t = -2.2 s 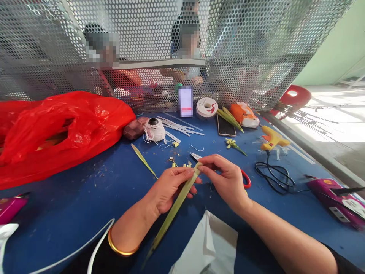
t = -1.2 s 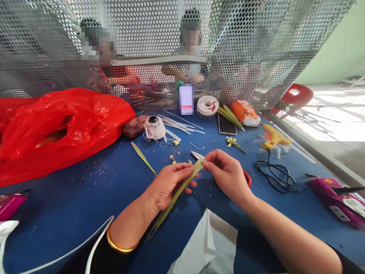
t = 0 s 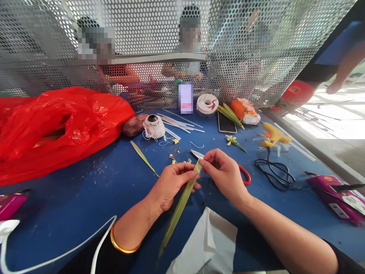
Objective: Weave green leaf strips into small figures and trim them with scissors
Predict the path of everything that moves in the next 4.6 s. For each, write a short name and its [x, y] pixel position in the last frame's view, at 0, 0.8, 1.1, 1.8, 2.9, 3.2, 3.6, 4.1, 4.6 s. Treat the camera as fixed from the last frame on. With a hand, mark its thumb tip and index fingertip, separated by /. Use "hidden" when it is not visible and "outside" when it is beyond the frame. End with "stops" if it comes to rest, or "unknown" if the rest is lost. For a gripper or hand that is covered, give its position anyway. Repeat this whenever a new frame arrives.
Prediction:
bunch of green leaf strips: [180, 206] [177, 204] [177, 201] [175, 198] [178, 202] [178, 204] [177, 197] [187, 176] [189, 183]
single green leaf strip: [143, 157] [143, 157] [143, 157] [143, 157] [143, 157] [143, 157] [143, 157] [145, 161] [160, 150]
left hand: [202, 171]/[200, 170] [195, 169]/[197, 167] [194, 168]/[197, 166] [195, 169]/[197, 168] [195, 171]/[200, 170] [195, 170]/[202, 170] [200, 172]/[201, 177] [144, 147]/[137, 150] [163, 148]/[164, 150]
right hand: [200, 160]/[205, 163] [200, 160]/[204, 165] [201, 161]/[204, 166] [205, 165]/[198, 161] [202, 162]/[204, 165] [199, 162]/[200, 157] [196, 163]/[197, 162] [210, 150]/[213, 155] [210, 150]/[213, 154]

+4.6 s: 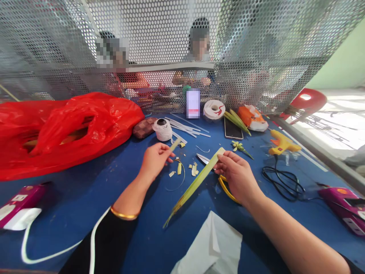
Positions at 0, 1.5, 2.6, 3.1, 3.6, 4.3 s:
bunch of green leaf strips: [195, 185] [199, 196] [192, 169] [189, 163] [181, 154] [186, 175]
left hand: [170, 150]/[171, 152] [207, 176]/[210, 183] [193, 156]/[197, 163] [188, 152]/[191, 157] [187, 151]/[189, 154] [202, 174]/[206, 174]
right hand: [216, 154]/[219, 158] [212, 158]/[210, 158] [204, 164]/[193, 175] [201, 171]/[192, 179] [201, 167]/[201, 170] [204, 171]/[198, 174]

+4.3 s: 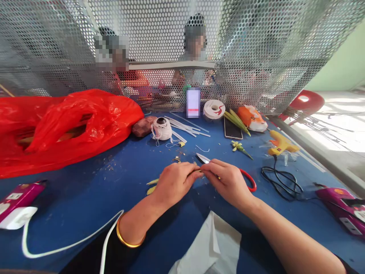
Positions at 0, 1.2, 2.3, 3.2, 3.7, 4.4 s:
bunch of green leaf strips: [185, 174] [196, 172] [192, 172] [188, 183] [188, 183] [188, 190]
left hand: [202, 173]/[206, 174] [200, 169]/[198, 182] [200, 171]/[201, 178] [199, 166]/[200, 172] [203, 171]/[202, 172] [201, 169]/[200, 170]

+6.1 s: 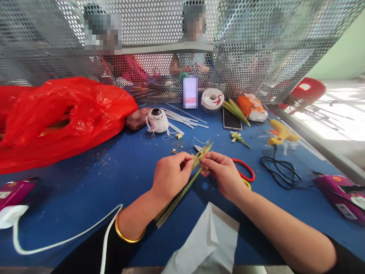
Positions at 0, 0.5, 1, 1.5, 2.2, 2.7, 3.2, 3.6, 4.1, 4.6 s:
bunch of green leaf strips: [184, 188] [183, 185] [184, 185] [184, 187] [186, 190] [183, 190] [185, 191] [188, 192] [187, 195] [186, 192]
left hand: [191, 160]/[194, 164] [194, 158]/[193, 163] [192, 157]/[191, 154] [200, 162]/[197, 167] [200, 162]/[198, 166] [199, 163]/[197, 164] [200, 164]/[199, 164] [201, 162]/[202, 166] [204, 168]/[199, 171] [204, 165]/[198, 167]

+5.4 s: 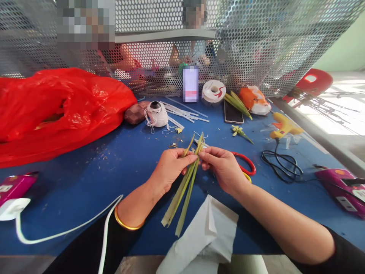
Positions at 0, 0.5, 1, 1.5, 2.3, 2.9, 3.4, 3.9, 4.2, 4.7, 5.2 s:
left hand: [201, 156]/[197, 159] [202, 157]/[197, 160] [201, 157]/[199, 160] [199, 155]/[196, 159] [202, 161]/[198, 160] [202, 162]/[198, 163] [202, 161]/[198, 163] [199, 154]/[200, 159] [197, 154]/[201, 159] [199, 154]/[202, 164] [198, 158]/[204, 166]

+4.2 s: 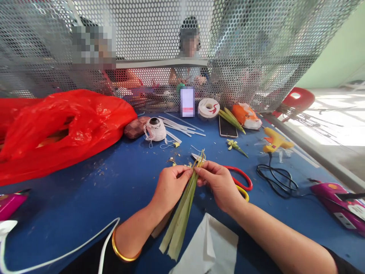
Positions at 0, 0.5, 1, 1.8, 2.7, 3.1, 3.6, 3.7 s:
bunch of green leaf strips: [185, 205] [183, 207] [184, 207] [175, 198] [144, 170] [136, 169] [134, 169] [133, 169]
left hand: [195, 170]/[199, 174] [197, 170]/[199, 180] [196, 174]/[202, 182] [191, 171]/[195, 176] [143, 144]/[147, 142] [133, 141]/[135, 140] [131, 142]/[133, 140] [130, 141]/[131, 140]
right hand: [194, 168]/[195, 170] [193, 170]/[194, 172] [194, 170]/[197, 174] [196, 165]/[195, 172] [206, 159]/[204, 157] [188, 162]/[184, 163] [171, 143]/[171, 145] [171, 141]/[171, 145]

